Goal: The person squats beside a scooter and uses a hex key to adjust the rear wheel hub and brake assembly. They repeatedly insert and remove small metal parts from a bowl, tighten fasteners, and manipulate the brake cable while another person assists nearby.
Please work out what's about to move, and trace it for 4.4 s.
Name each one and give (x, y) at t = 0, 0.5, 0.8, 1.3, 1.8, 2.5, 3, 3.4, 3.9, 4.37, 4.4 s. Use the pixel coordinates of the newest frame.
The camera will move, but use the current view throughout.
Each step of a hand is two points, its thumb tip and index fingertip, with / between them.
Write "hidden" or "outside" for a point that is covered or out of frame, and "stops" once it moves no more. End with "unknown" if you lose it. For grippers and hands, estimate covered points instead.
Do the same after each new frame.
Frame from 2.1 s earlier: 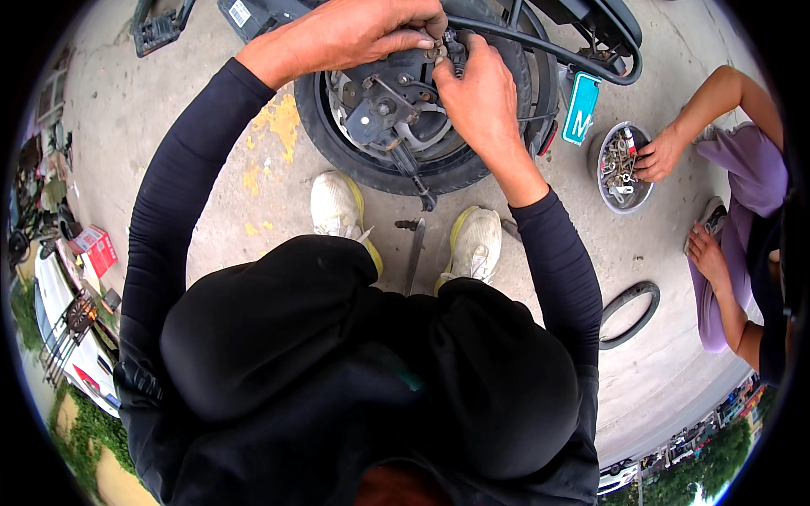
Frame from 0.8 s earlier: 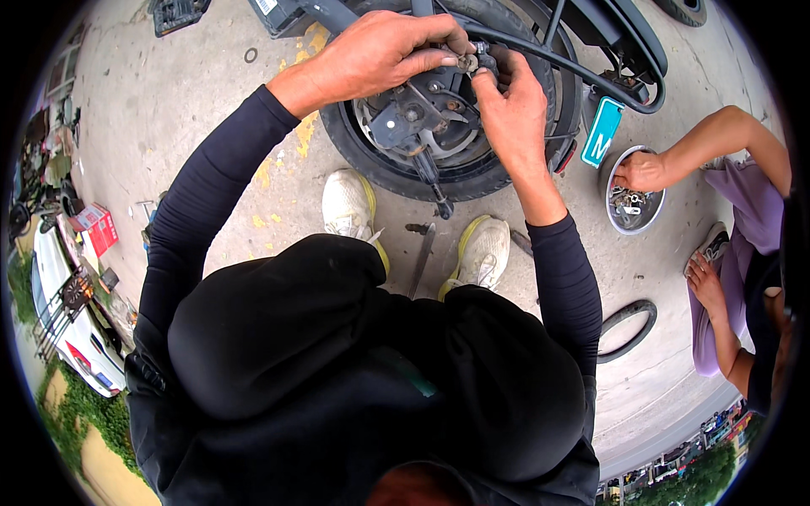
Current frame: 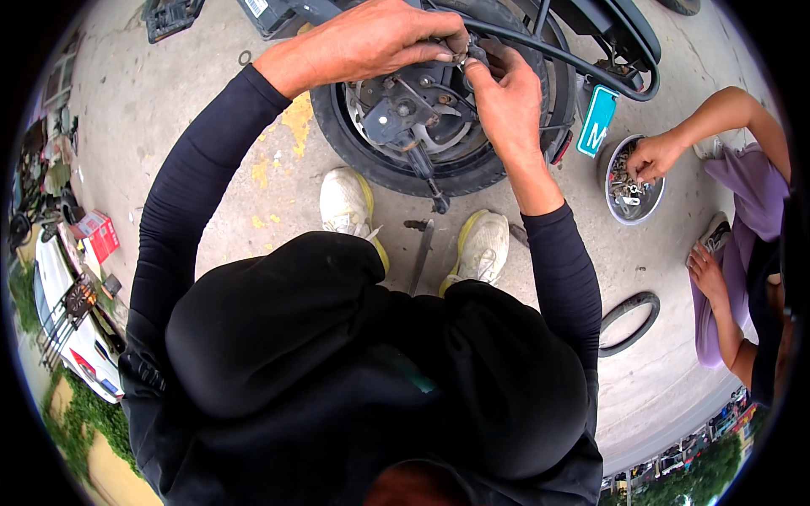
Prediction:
black brake caliper: (477, 63) (477, 61) (479, 60) (476, 59) (478, 59) (477, 60) (474, 60) (469, 65) (463, 64) (455, 64) (455, 65)
left hand: (448, 55)/(457, 42) (450, 55)/(462, 41) (450, 47)/(460, 37) (437, 40)/(440, 31) (442, 45)/(437, 33) (443, 51)/(446, 36) (433, 58)/(443, 45) (439, 58)/(446, 44) (440, 57)/(445, 41) (430, 65)/(427, 44) (427, 64)/(422, 44)

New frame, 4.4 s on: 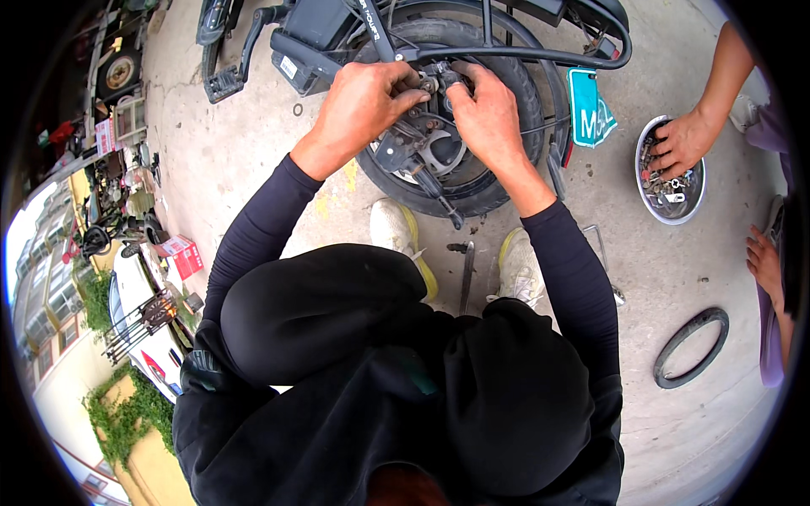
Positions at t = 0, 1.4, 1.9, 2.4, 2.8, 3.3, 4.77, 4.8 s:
left hand: (418, 97)/(411, 81) (426, 88)/(411, 85) (426, 92)/(408, 88) (426, 93)/(421, 80) (433, 89)/(419, 77) (421, 94)/(415, 73) (431, 91)/(424, 76) (427, 90)/(422, 77)
right hand: (455, 84)/(457, 68) (455, 85)/(459, 70) (453, 86)/(458, 70) (451, 86)/(457, 69) (455, 86)/(460, 69) (445, 85)/(454, 69) (600, 249)/(608, 245) (600, 249)/(608, 245)

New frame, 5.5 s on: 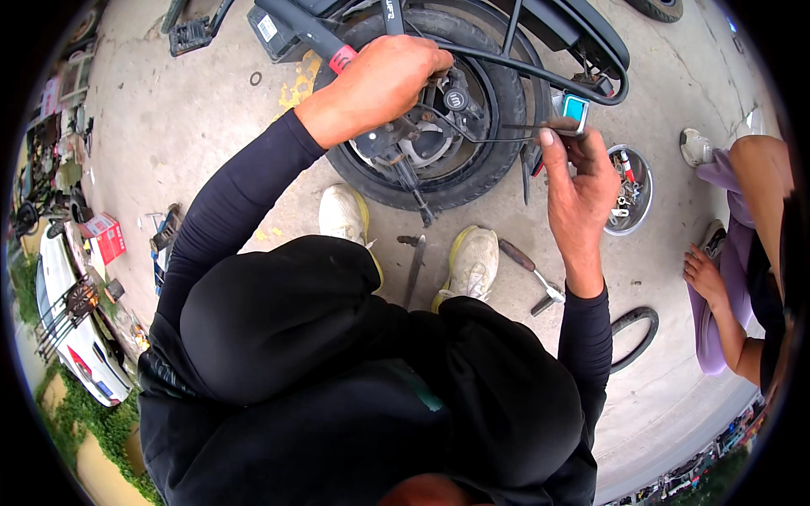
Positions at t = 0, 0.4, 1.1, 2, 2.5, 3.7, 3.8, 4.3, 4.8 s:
L-shaped hex key: (547, 128) (507, 100) (510, 101) (497, 99) (495, 98) (439, 71) (436, 71) (383, 73) (420, 80)
left hand: (442, 83)/(431, 67) (448, 81)/(437, 65) (437, 83)/(428, 69) (443, 80)/(435, 68) (440, 82)/(428, 68) (416, 71)/(431, 59) (416, 70)/(431, 58) (403, 97)/(393, 53) (411, 65)/(395, 106)
right hand: (543, 133)/(550, 124) (509, 101)/(517, 93) (514, 103)/(519, 95) (500, 102)/(506, 92) (499, 101)/(506, 91) (458, 77)/(461, 59) (454, 75)/(457, 59) (432, 84)/(427, 72) (427, 116)/(427, 101)

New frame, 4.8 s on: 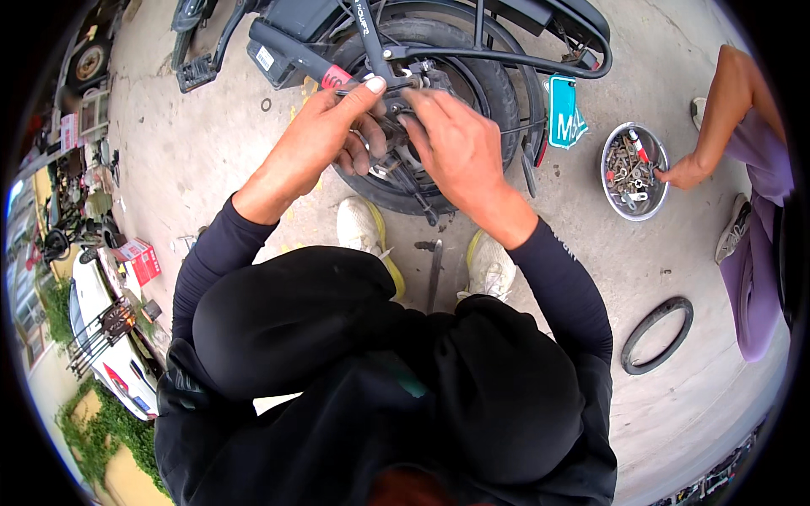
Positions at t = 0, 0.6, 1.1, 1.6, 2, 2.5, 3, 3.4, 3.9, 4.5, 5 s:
L-shaped hex key: (383, 87) (381, 86) (379, 90) (373, 88) (381, 72) hidden hidden hidden (414, 47) (447, 82) (449, 94)
left hand: (380, 75)/(380, 115) (360, 68)/(382, 111) (371, 82)/(369, 122) (348, 96)/(328, 85) (382, 70)/(410, 72) (424, 61)/(375, 102) (420, 144)/(378, 137) (397, 150)/(369, 130) (424, 27)/(384, 46) (406, 80)/(414, 67) (415, 86)/(423, 71)
right hand: (414, 120)/(412, 106) (432, 211)/(434, 204) (465, 233)/(458, 228) (440, 222)/(439, 219) (464, 239)/(471, 233) (416, 212)/(415, 206) (494, 250)/(493, 235) (516, 209)/(513, 192) (443, 91)/(454, 33) (467, 97)/(476, 94) (465, 117)/(462, 112)

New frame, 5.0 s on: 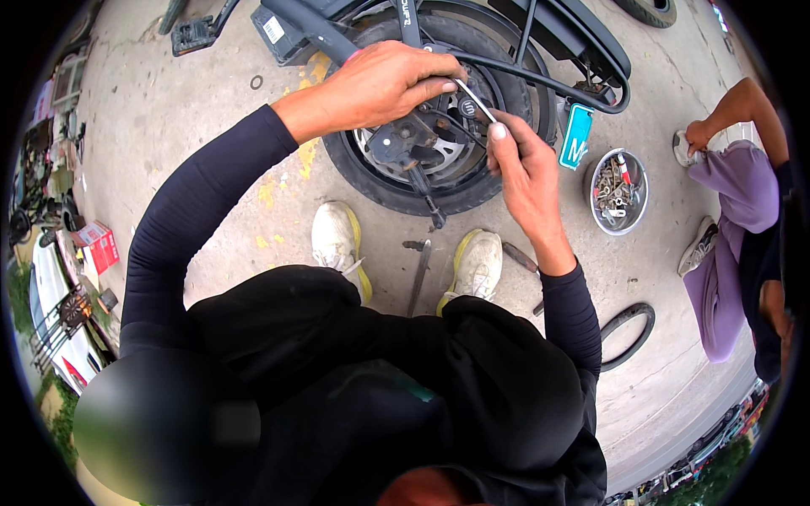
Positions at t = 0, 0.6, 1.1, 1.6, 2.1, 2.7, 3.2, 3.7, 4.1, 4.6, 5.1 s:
L-shaped hex key: (477, 101) (437, 126) (440, 224) (417, 198) (429, 181) (451, 116) (442, 118) (456, 111) (441, 121) (476, 113) (398, 61)
left hand: (447, 88)/(455, 74) (387, 106)/(397, 106) (388, 195)/(420, 191) (382, 180)/(409, 174) (395, 165)/(416, 158) (420, 86)/(438, 75) (418, 89)/(440, 77) (421, 88)/(435, 78) (412, 87)/(431, 78) (436, 96)/(423, 83) (413, 55)/(410, 81)
right hand: (491, 127)/(482, 120) (432, 209)/(432, 210) (491, 234)/(486, 221) (450, 145)/(469, 130) (452, 143)/(468, 127) (466, 156)/(473, 142) (454, 161)/(462, 145) (480, 147)/(484, 138) (452, 161)/(465, 154) (500, 144)/(506, 124) (452, 77)/(462, 57)

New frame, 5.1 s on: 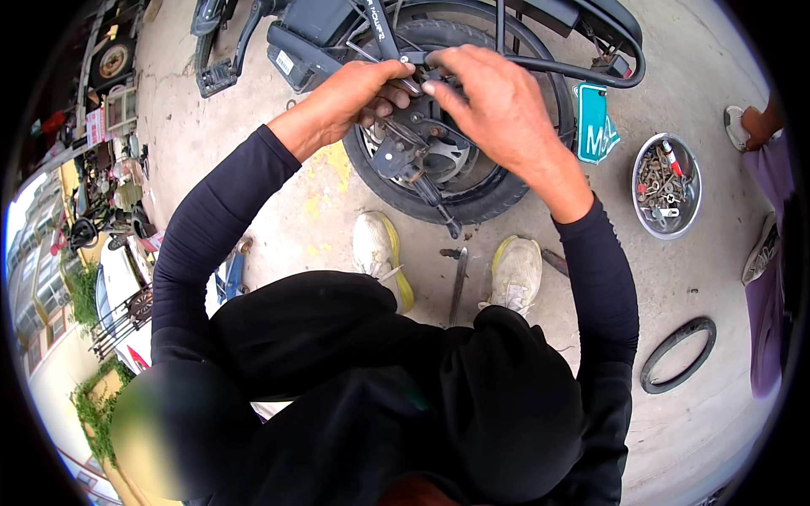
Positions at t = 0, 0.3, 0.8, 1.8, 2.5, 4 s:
L-shaped hex key: (395, 73) (409, 97) (392, 75) (418, 57) (393, 62) (427, 105)
left hand: (406, 64)/(412, 90) (392, 81)/(389, 102) (356, 69)/(372, 77) (424, 87)/(426, 74) (420, 94)/(419, 84) (432, 131)/(436, 121)
right hand: (437, 82)/(440, 59) (428, 109)/(432, 101) (414, 82)/(422, 69) (406, 75)/(398, 55) (374, 86)/(391, 53) (422, 114)/(430, 100)

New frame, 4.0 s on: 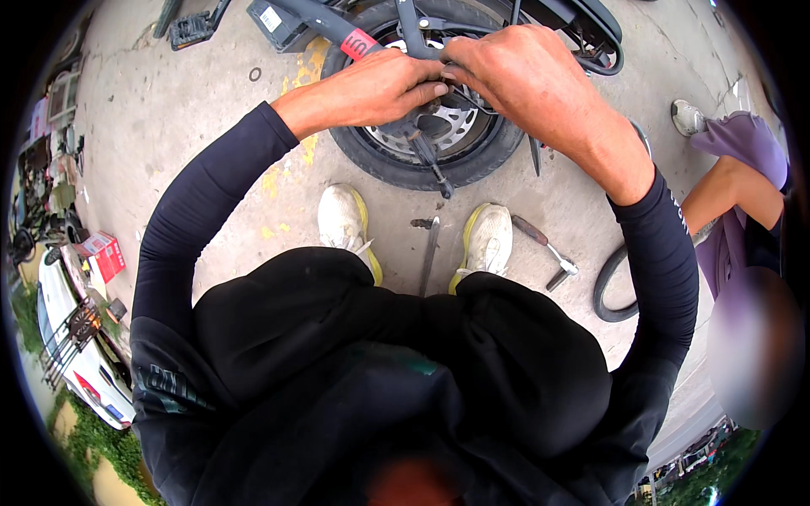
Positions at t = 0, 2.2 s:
L-shaped hex key: (447, 66) (419, 72)
right hand: (455, 70)/(463, 59) (414, 170)/(473, 130)

